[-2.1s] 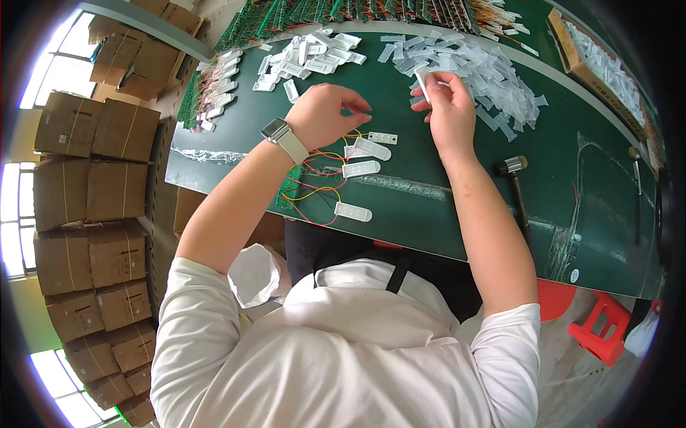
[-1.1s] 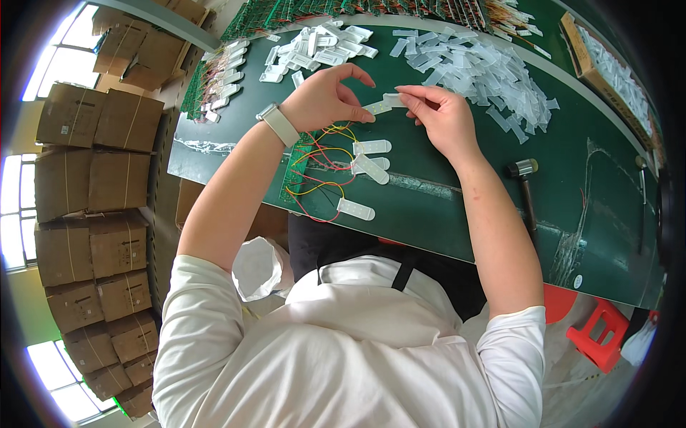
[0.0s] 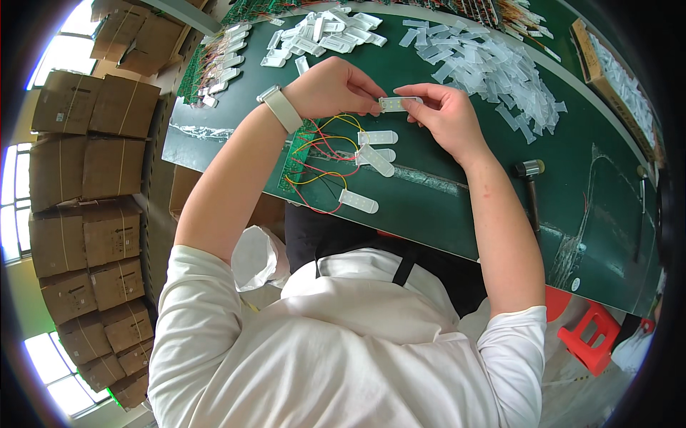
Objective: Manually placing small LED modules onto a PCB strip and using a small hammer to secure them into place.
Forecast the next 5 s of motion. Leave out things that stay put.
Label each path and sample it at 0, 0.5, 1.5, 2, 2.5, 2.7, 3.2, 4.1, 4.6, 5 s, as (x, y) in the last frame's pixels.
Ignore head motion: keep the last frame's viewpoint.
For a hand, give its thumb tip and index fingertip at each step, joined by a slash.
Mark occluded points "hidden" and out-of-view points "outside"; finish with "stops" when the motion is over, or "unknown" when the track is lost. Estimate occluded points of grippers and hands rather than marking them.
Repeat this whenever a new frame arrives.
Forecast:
green PCB strip with wired LED modules: (297, 156) (295, 174) (297, 175) (296, 177) (315, 172) (315, 171) (316, 169) (296, 154) (300, 154) (299, 159)
white plastic LED housing: (398, 104) (403, 100) (398, 112) (398, 113) (404, 111) (404, 111) (403, 113) (406, 116) (406, 116) (408, 111)
left hand: (375, 110)/(379, 100) (361, 97)/(369, 92) (375, 115)/(380, 98) (378, 120)/(386, 99) (381, 122)/(390, 93) (381, 123)/(392, 95) (382, 123)/(392, 96) (377, 100)/(380, 95) (388, 97)/(389, 91) (380, 88)/(386, 73)
right hand: (404, 102)/(395, 93) (408, 99)/(400, 92) (405, 113)/(402, 108) (406, 115)/(402, 109) (401, 122)/(401, 103) (401, 119)/(402, 102) (397, 120)/(396, 105) (388, 120)/(393, 117) (386, 119)/(392, 116) (387, 111)/(388, 112)

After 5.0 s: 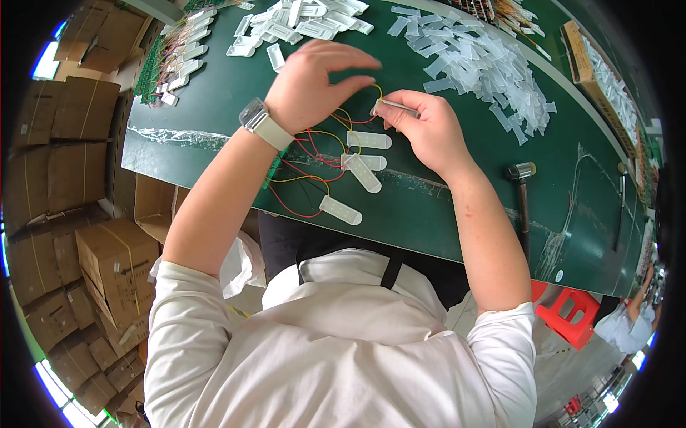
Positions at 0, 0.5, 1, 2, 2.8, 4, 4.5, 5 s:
green PCB strip with wired LED modules: (275, 165) (274, 169) (301, 165) (274, 155) (273, 164) (264, 163) stops
white plastic LED housing: (397, 107) (381, 101) (385, 96) (386, 101) (386, 104) (392, 105) stops
translucent plastic cover: hidden hidden hidden hidden hidden hidden (514, 102) (464, 150)
left hand: (366, 82)/(375, 65) (367, 112)/(383, 88) (373, 108)/(388, 82) (362, 105)/(375, 86) (365, 112)/(375, 85) (368, 117)/(380, 89) (371, 118)/(383, 89) (374, 117)/(385, 88)
right hand: (375, 107)/(373, 107) (381, 97)/(379, 103) (382, 93)/(394, 98) (398, 110)/(391, 103) (395, 119)/(386, 106) (466, 92)/(475, 80) (507, 95)/(511, 90) (471, 170)/(470, 154)

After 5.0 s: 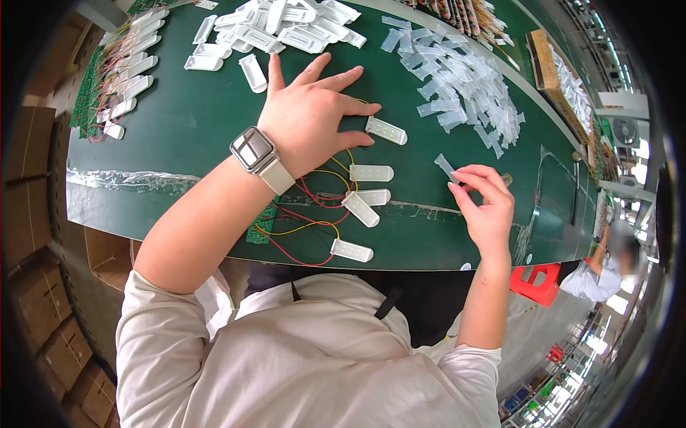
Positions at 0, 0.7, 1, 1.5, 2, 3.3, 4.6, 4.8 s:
translucent plastic cover: (447, 168) (440, 151) (385, 129) (383, 129) (382, 129) (389, 128) stops
small hammer with black grip: (504, 205) (504, 205) (504, 205) (504, 205) (504, 205) (430, 172) (519, 277) (499, 298)
right hand: (454, 186)/(455, 172) (439, 161)/(445, 142) (395, 144)/(396, 121) (391, 143)/(388, 120) (386, 141)/(388, 119) (436, 220)/(442, 210) (502, 290)/(511, 286) (482, 305)/(484, 301)

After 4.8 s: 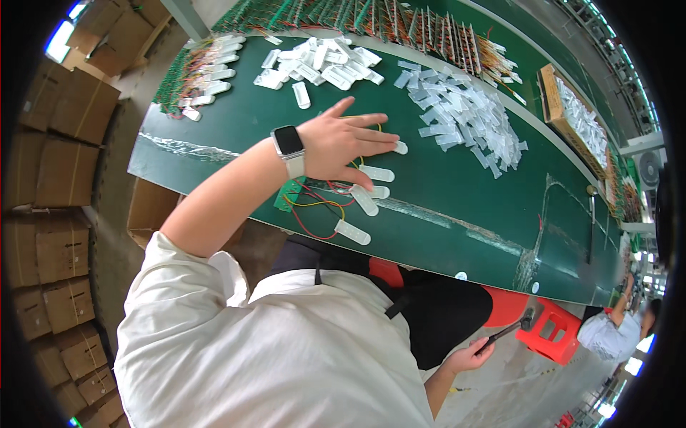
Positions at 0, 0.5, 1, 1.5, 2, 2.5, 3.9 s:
green PCB strip with wired LED modules: (293, 188) (293, 188) (293, 188) (306, 166) (267, 122) (191, 13) hidden
white plastic LED housing: (399, 147) (399, 147) (399, 147) (399, 147) (364, 131) (254, 15) hidden
translucent plastic cover: (399, 147) (399, 147) (399, 147) (399, 147) (364, 131) (254, 15) hidden
small hammer with black grip: (504, 333) (496, 306) (490, 302) (488, 301) (489, 304) (489, 308) (479, 294)
left hand: (363, 192)/(393, 143) (373, 190)/(391, 134) (369, 186)/(373, 130) (304, 146)/(282, 147) (286, 114)/(270, 121) (207, 13)/(196, 15) (450, 45)/(443, 30)
right hand: (485, 339)/(489, 336) (478, 316)/(483, 312) (472, 312)/(479, 309) (471, 311)/(479, 309) (474, 307)/(480, 306) (474, 308)/(482, 306) (462, 304)/(471, 299)

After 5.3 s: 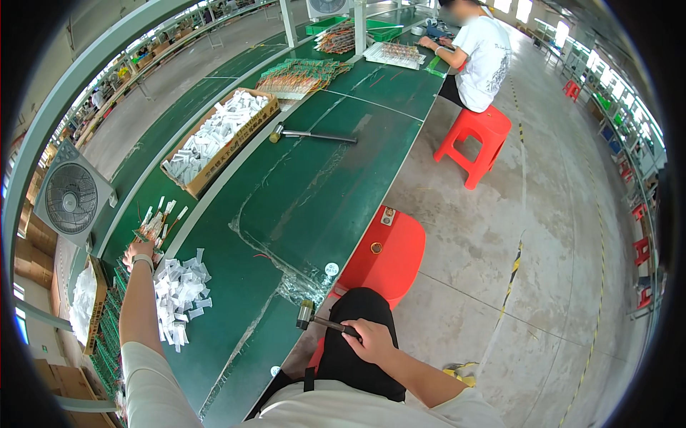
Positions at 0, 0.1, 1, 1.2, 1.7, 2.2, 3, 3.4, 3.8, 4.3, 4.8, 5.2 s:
small hammer with black grip: (330, 324) (329, 325) (350, 314) (353, 311) (358, 287) (274, 247) (236, 299) stops
green PCB strip with wired LED modules: hidden hidden (109, 234) (126, 320) (183, 410) (181, 414) (181, 414) (181, 414) (181, 414) (175, 410) stops
white plastic LED housing: (156, 398) (156, 398) (156, 398) (156, 398) (156, 398) (159, 395) (166, 423) (212, 417) (236, 389) (230, 392) (223, 398) (220, 400)
left hand: (150, 243)/(138, 249) (147, 239)/(140, 245) (92, 238)/(103, 227) (127, 325)/(126, 299) (202, 413)/(181, 404) (170, 392)/(159, 389) (173, 420)/(170, 417) (230, 409)/(218, 401) (219, 410)/(212, 405) (215, 411)/(211, 412) stops
right hand: (343, 335)/(345, 325) (343, 335)/(344, 325) (362, 326)/(363, 314) (363, 321)/(365, 310) (365, 301)/(365, 288) (300, 262)/(301, 244) (244, 338)/(228, 329) (237, 415)/(212, 406) (254, 382)/(243, 378) (249, 384)/(232, 379) (246, 392)/(219, 384) (242, 392)/(219, 389)

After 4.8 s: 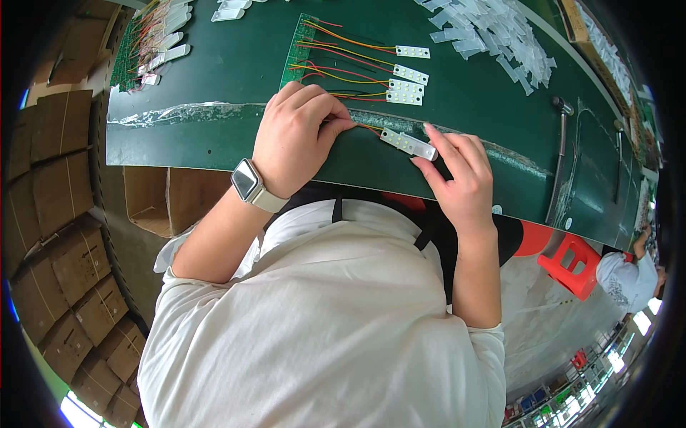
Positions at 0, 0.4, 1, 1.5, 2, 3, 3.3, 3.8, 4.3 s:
green PCB strip with wired LED modules: (297, 58) (298, 58) (299, 60) (301, 61) (301, 62) (303, 62) (299, 63) (303, 60) (305, 71)
left hand: (344, 119)/(337, 117) (348, 121)/(341, 119) (357, 127)/(351, 125) (361, 124)/(354, 121) (365, 124)/(359, 120) (366, 128)/(364, 122) (366, 124)/(364, 118) (340, 122)/(340, 119) (365, 155)/(369, 145)
right hand: (416, 162)/(426, 126) (416, 158)/(416, 128) (417, 155)/(406, 140) (413, 155)/(413, 126) (412, 156)/(411, 143) stops

